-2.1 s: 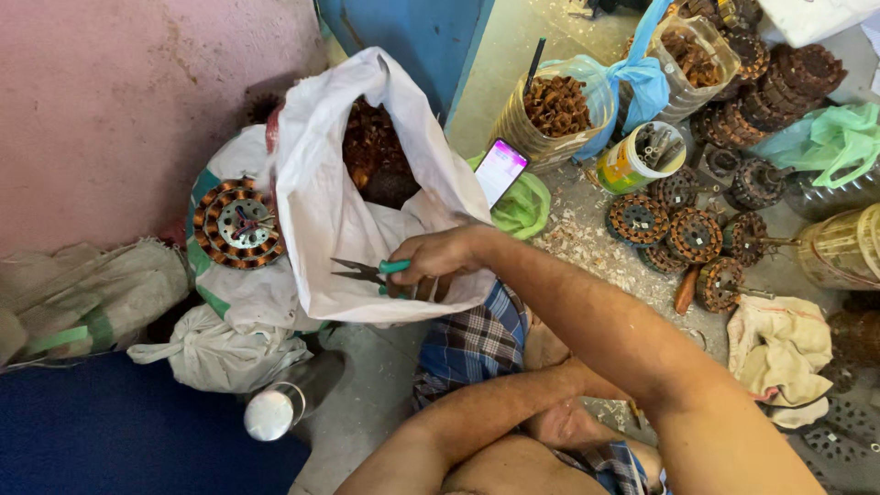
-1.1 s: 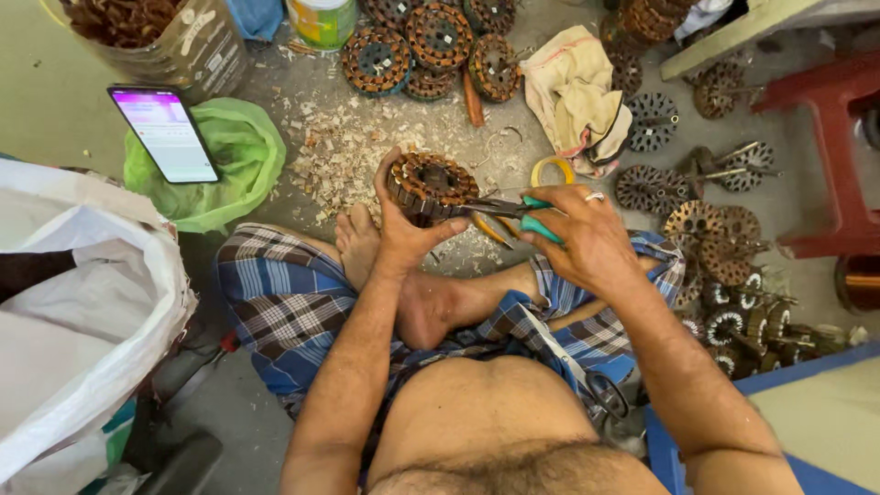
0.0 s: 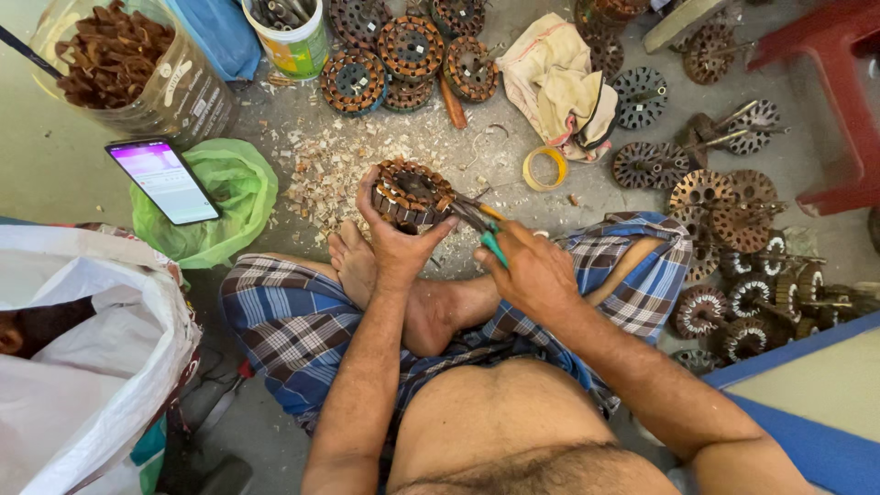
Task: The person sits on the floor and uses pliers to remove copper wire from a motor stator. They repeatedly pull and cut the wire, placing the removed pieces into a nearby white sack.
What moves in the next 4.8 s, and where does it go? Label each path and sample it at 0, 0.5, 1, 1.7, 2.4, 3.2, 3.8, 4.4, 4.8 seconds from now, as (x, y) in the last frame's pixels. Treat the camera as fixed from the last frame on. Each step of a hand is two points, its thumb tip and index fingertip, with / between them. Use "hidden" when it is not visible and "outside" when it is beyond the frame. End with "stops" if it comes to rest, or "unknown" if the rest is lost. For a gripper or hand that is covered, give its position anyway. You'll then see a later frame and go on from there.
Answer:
teal-handled pliers: (478, 227) (479, 234) (433, 194) (377, 212) (499, 212) (480, 226) (560, 164) (2, 294) (385, 222)
copper-wound motor stator: (411, 195) (413, 193) (408, 196) (386, 193) (415, 197) (414, 196) (424, 194) (406, 202) (391, 209)
copper wire piece: hidden (466, 186) (390, 158) hidden hidden hidden hidden hidden hidden
copper wire piece: hidden hidden hidden hidden hidden hidden (570, 109) outside hidden
left hand: (456, 221)/(370, 172) (454, 219)/(375, 160) (448, 222)/(363, 165) (440, 222)/(368, 169) (456, 229)/(384, 164) (457, 220)/(376, 165) (422, 205)/(387, 159) (428, 220)/(385, 170) (427, 226)/(383, 176)
right hand: (479, 253)/(496, 245) (502, 220)/(489, 246) (426, 221)/(426, 206) (396, 234)/(385, 211) (521, 237)/(522, 221) (481, 248)/(500, 247) (566, 171)/(548, 191) (122, 293)/(73, 257) (405, 246)/(390, 216)

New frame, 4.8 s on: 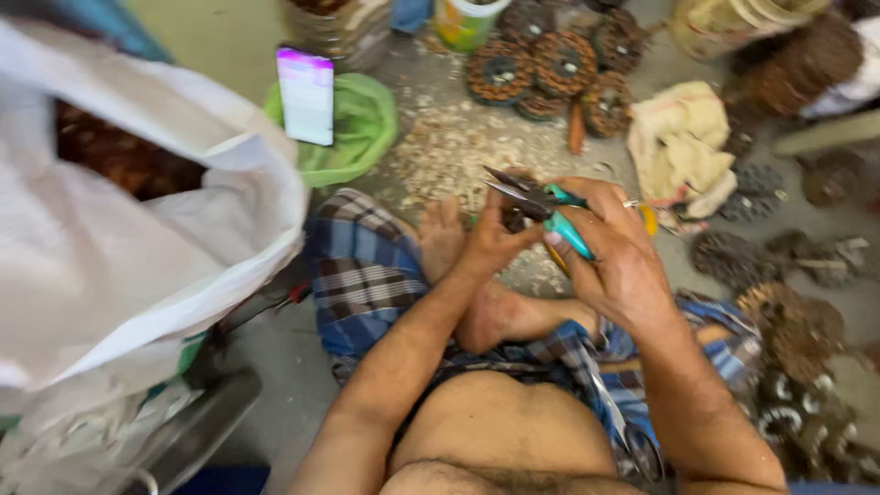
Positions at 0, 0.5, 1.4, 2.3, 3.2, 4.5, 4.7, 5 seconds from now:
teal-handled pliers: (542, 210) (625, 245) (592, 258) (284, 176) (619, 248) (599, 263) (661, 237) (627, 241)
copper-wound motor stator: (520, 202) (552, 205) (548, 214) (531, 203) (545, 204) (553, 208) (543, 206) (541, 200)
copper wire piece: hidden hidden (555, 201) (219, 183) hidden hidden hidden hidden
copper wire piece: hidden hidden hidden hidden hidden (608, 217) (707, 195) (625, 197)
left hand: (550, 232)/(525, 169) (568, 243)/(542, 180) (573, 253)/(543, 189) (557, 233)/(515, 160) (571, 243)/(533, 169) (580, 244)/(534, 164) (567, 232)/(520, 162) (561, 222)/(528, 161)
right hand: (549, 239)/(550, 207) (636, 281)/(641, 262) (595, 276)/(591, 299) (346, 216)/(319, 174) (624, 277)/(633, 260) (631, 264)/(613, 299) (677, 248)/(646, 275) (591, 253)/(591, 243)

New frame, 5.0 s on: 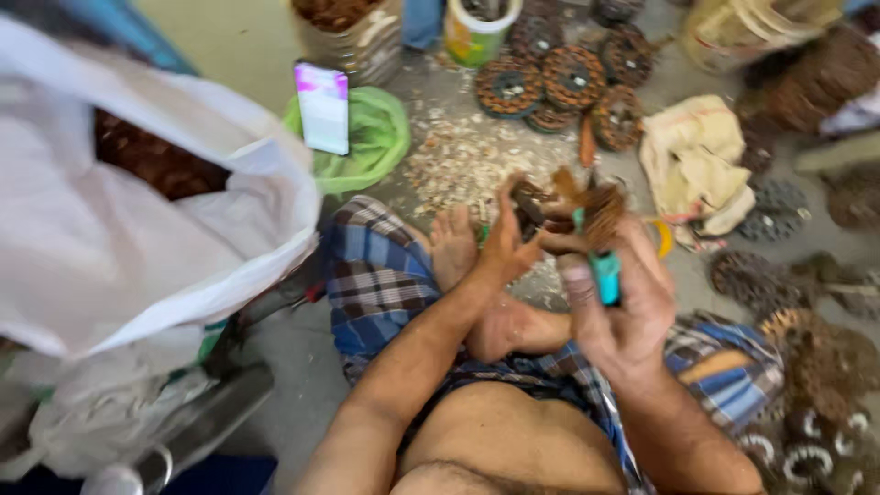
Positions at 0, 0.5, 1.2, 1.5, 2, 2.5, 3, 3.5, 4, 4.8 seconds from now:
teal-handled pliers: (598, 247) (427, 200) (611, 264) (599, 279) (589, 273) (590, 281) (656, 210) (296, 181) (624, 264) (591, 282)
copper-wound motor stator: (533, 210) (535, 215) (537, 221) (540, 221) (539, 226) (548, 222) (545, 220) (529, 217) (536, 220) (537, 224)
copper wire piece: (588, 203) (177, 234) hidden hidden hidden hidden hidden hidden hidden hidden
copper wire piece: hidden hidden hidden hidden hidden (594, 236) (662, 155) hidden hidden hidden
left hand: (553, 232)/(520, 173) (541, 249)/(480, 176) (563, 264)/(521, 186) (567, 265)/(524, 191) (570, 266)/(526, 192) (570, 263)/(525, 180) (560, 244)/(529, 184) (551, 250)/(510, 184) (560, 259)/(523, 190) (566, 263)/(524, 199)
right hand: (563, 260)/(565, 249) (452, 241)/(445, 209) (622, 295)/(632, 281) (600, 306)/(615, 304) (583, 302)/(599, 301) (616, 289)/(593, 315) (633, 245)/(617, 244) (378, 222)/(338, 183) (642, 297)/(641, 276) (584, 311)/(580, 321)

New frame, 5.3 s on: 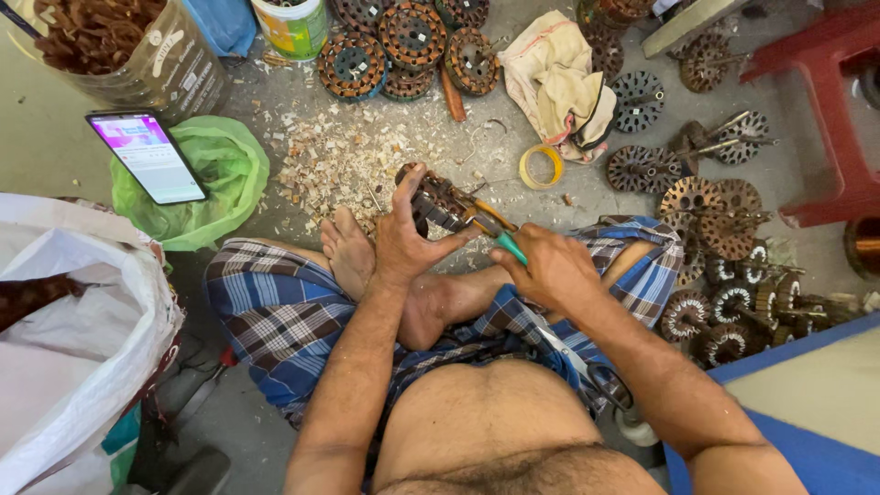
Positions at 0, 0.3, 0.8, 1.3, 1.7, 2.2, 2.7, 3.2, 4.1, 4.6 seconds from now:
teal-handled pliers: (492, 231) (537, 205) (107, 293) (473, 208) (501, 222) (502, 240) (495, 233) (538, 184) (496, 212) (499, 219)
copper-wound motor stator: (437, 201) (433, 200) (421, 194) (421, 195) (424, 197) (431, 200) (434, 203) (427, 199) (413, 197) (421, 200)
copper wire piece: (465, 202) (533, 163) (38, 323) hidden hidden hidden hidden hidden hidden hidden
copper wire piece: hidden hidden hidden hidden hidden hidden (467, 207) (520, 146) hidden hidden
left hand: (477, 234)/(415, 167) (455, 224)/(392, 163) (440, 215)/(375, 157) (457, 228)/(395, 157) (463, 237)/(398, 160) (473, 239)/(401, 168) (474, 234)/(399, 169) (448, 214)/(395, 165) (450, 227)/(389, 163) (461, 234)/(397, 171)
right hand: (497, 257)/(512, 250) (553, 206)/(536, 227) (195, 297)/(143, 270) (483, 237)/(480, 213) (525, 251)/(525, 233) (510, 267)/(521, 257) (498, 261)/(514, 255) (527, 212)/(514, 213) (514, 239)/(511, 215) (520, 251)/(521, 230)

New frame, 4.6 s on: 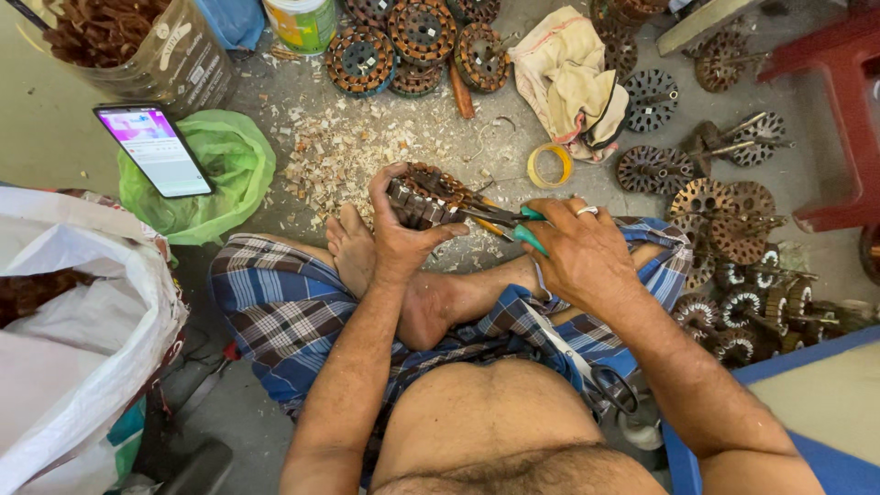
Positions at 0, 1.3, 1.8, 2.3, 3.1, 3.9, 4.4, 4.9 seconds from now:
teal-handled pliers: (506, 219) (102, 247) (505, 221) (507, 223) (491, 230) (52, 307) (494, 207) (509, 219)
copper-wound motor stator: (426, 198) (427, 196) (422, 199) (428, 203) (433, 209) (411, 209) (421, 198) (423, 201)
copper wire piece: hidden hidden hidden hidden (438, 192) outside hidden hidden
left hand: (467, 234)/(402, 169) (457, 220)/(391, 168) (455, 228)/(400, 170) (467, 236)/(413, 181) (475, 242)/(414, 178) (451, 239)/(384, 172) (457, 229)/(392, 156) (456, 237)/(393, 162)
right hand: (528, 251)/(529, 230) (218, 247)/(162, 222) (521, 246)/(520, 229) (524, 252)/(530, 235) (501, 253)/(512, 268) (189, 316)/(124, 288) (504, 235)/(504, 215) (526, 249)/(530, 230)

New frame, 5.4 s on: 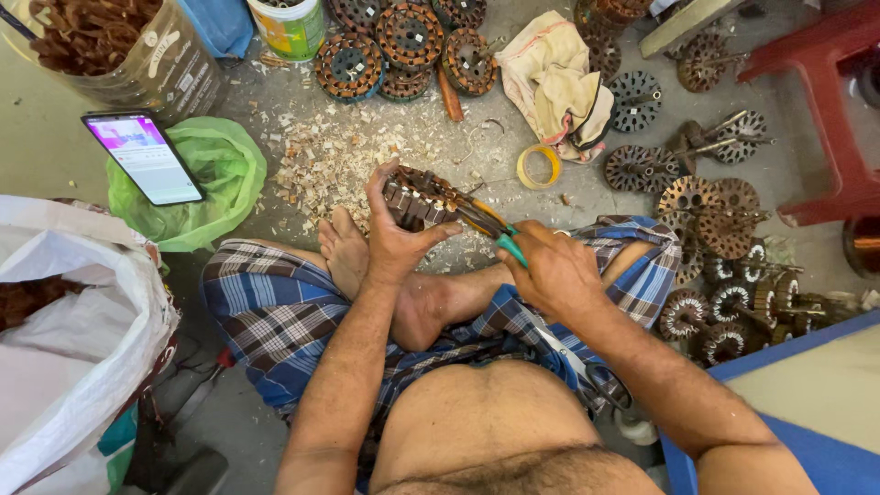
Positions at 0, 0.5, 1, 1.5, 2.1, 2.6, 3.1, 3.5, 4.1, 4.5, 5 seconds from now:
teal-handled pliers: (492, 231) (494, 234) (511, 243) (519, 216) (172, 230) (513, 217) (501, 228) (490, 234) (490, 231) (495, 233) (515, 230)
copper-wound motor stator: (419, 199) (423, 200) (440, 215) (435, 205) (418, 199) (423, 200) (422, 204) (420, 202) (421, 205) (442, 209) (452, 216)
copper wire piece: hidden hidden (468, 226) (499, 181) hidden hidden hidden hidden hidden hidden hidden
left hand: (459, 232)/(394, 163) (461, 226)/(388, 165) (467, 252)/(410, 172) (440, 223)/(392, 162) (400, 229)/(355, 171) (455, 237)/(390, 156) (459, 241)/(387, 161) (461, 236)/(390, 165) (462, 225)/(386, 167) (475, 242)/(407, 175) (479, 255)/(431, 182)
right hand: (504, 255)/(515, 241) (493, 256)/(509, 254) (531, 248)/(542, 275) (511, 241)/(499, 242) (239, 245)/(201, 218) (527, 245)/(529, 230) (517, 251)/(523, 235) (498, 262)/(510, 257) (494, 259)/(506, 241) (505, 265)/(522, 251) (529, 248)/(547, 264)

